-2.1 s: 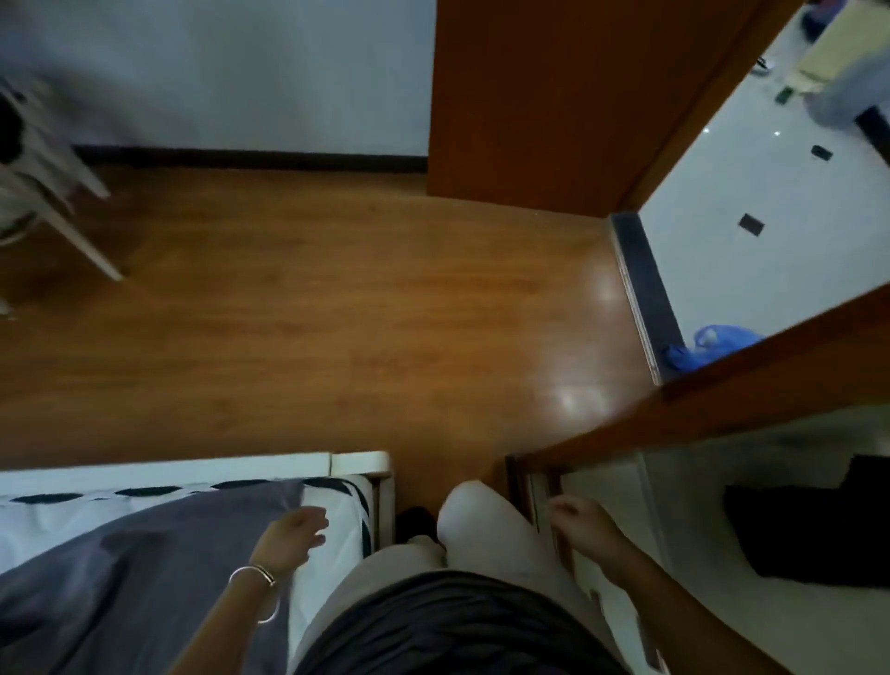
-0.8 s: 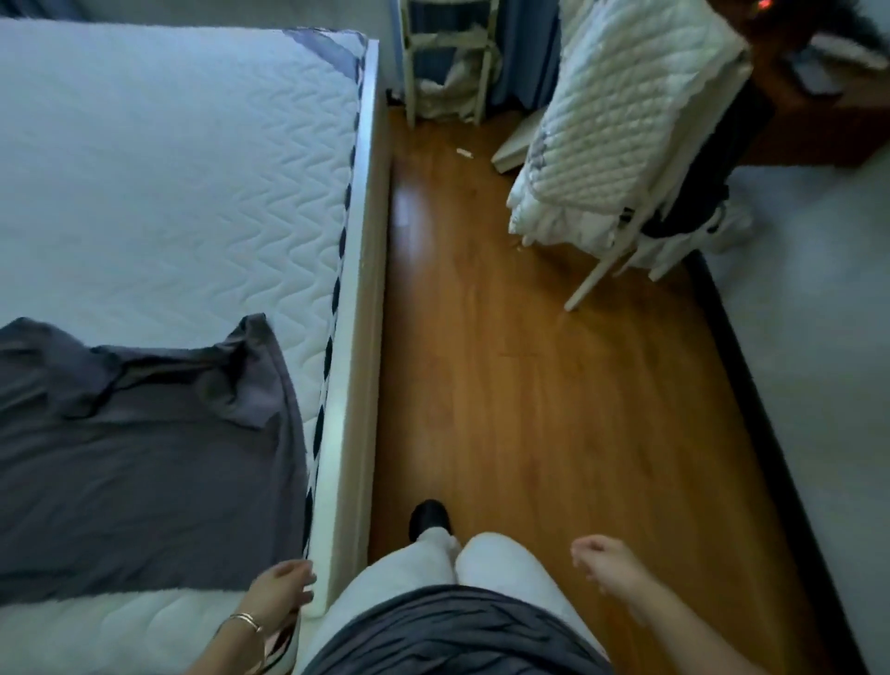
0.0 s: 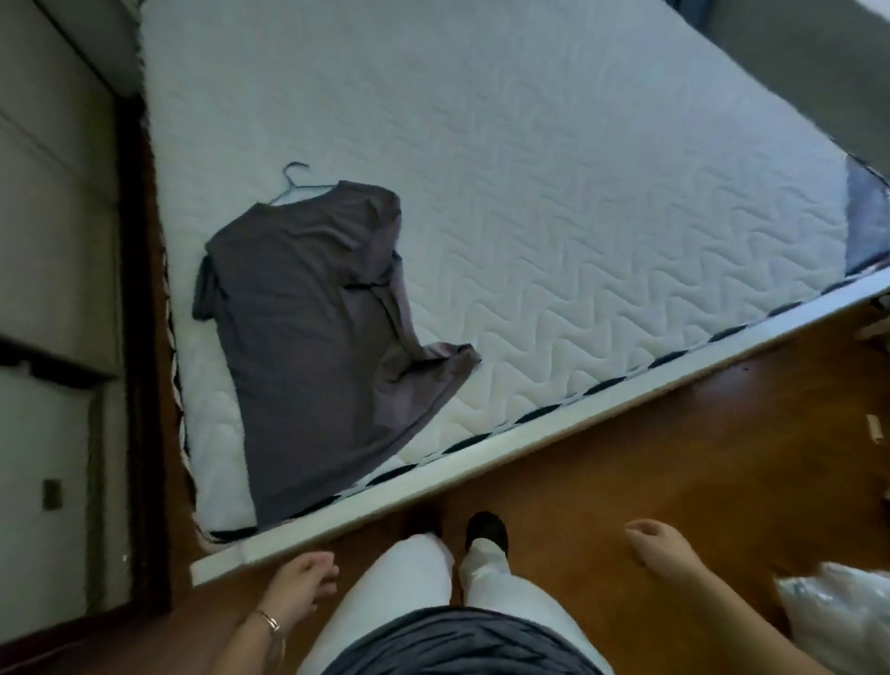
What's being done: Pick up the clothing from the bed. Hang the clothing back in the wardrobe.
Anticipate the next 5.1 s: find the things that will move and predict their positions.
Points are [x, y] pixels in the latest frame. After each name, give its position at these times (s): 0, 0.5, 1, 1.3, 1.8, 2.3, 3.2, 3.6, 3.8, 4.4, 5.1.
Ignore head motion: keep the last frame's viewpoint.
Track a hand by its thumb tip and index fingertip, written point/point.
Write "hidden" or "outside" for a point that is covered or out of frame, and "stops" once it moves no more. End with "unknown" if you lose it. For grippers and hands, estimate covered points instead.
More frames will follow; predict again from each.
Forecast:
gray T-shirt on blue hanger: [317, 341] [317, 341] [317, 341] [317, 341] [317, 341] [324, 305] [75, 137] outside outside outside hidden
left hand: [327, 556]/[335, 560] [247, 473]/[259, 471] [284, 288]/[277, 284] [302, 270]/[289, 261] [305, 282]/[293, 266] [286, 225]/[278, 223] outside unknown
right hand: [626, 536]/[626, 534] [466, 402]/[461, 408] [354, 264]/[352, 267] [329, 218]/[328, 219] [311, 190]/[313, 186] [275, 170]/[275, 173] outside unknown

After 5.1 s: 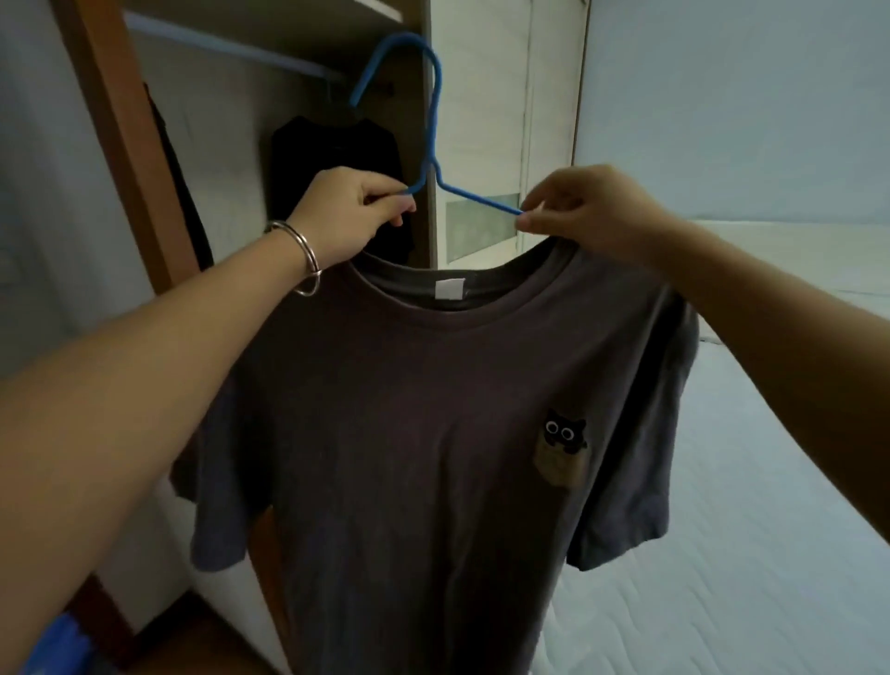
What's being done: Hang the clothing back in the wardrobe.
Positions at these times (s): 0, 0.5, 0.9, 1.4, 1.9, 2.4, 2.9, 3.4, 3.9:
gray T-shirt on blue hanger: [431, 466] [412, 453] [393, 426] [356, 377] [378, 347] [375, 309] [348, 264] [354, 185] [366, 167]
left hand: [411, 192]/[415, 190] [346, 277]/[340, 259] [328, 283]/[329, 279] [336, 260]/[341, 264] [343, 253]/[345, 257] [347, 217]/[349, 219] [301, 179]/[303, 181] [319, 114]/[314, 118] [338, 89]/[346, 102]
right hand: [510, 214]/[513, 209] [414, 239]/[418, 252] [403, 254]/[411, 264] [388, 247]/[395, 261] [390, 239]/[395, 251] [382, 220]/[377, 219] [377, 197]/[380, 203] [364, 136]/[361, 143] [357, 111]/[352, 114]

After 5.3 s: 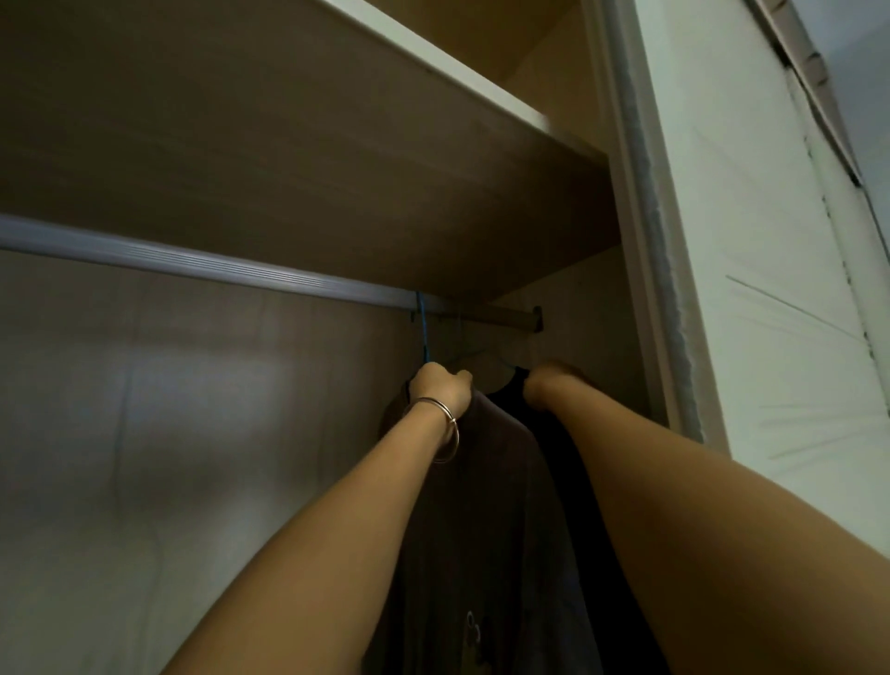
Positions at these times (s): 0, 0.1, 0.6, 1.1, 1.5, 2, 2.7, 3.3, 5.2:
gray T-shirt on blue hanger: [480, 557] [482, 561] [498, 586] [482, 627] outside stops
black T-shirt with white logo: [591, 536] [593, 541] [626, 574] outside stops
left hand: [464, 373]/[456, 381] [463, 371]/[454, 381] [469, 365]/[468, 402] [191, 454]/[204, 443] unknown
right hand: [530, 378]/[536, 397] [532, 382]/[538, 402] [515, 359]/[519, 364] [498, 420]/[481, 390] outside unknown

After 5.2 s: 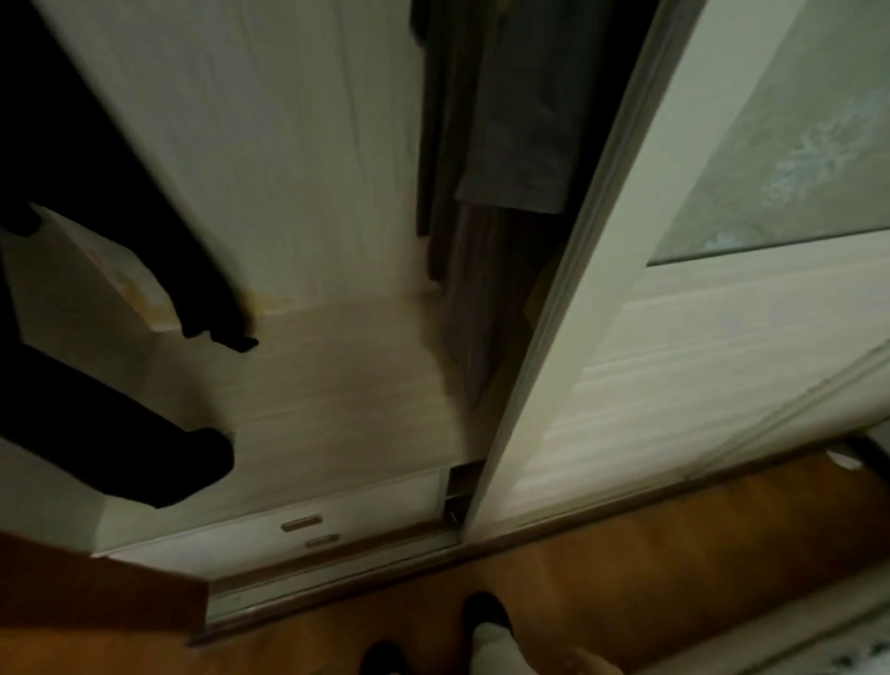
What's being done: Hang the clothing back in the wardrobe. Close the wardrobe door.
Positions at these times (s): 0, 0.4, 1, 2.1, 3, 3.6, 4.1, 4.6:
white sliding wardrobe door with patterned glass: [723, 264] [723, 264] [723, 264] [682, 272] [154, 337] outside outside outside

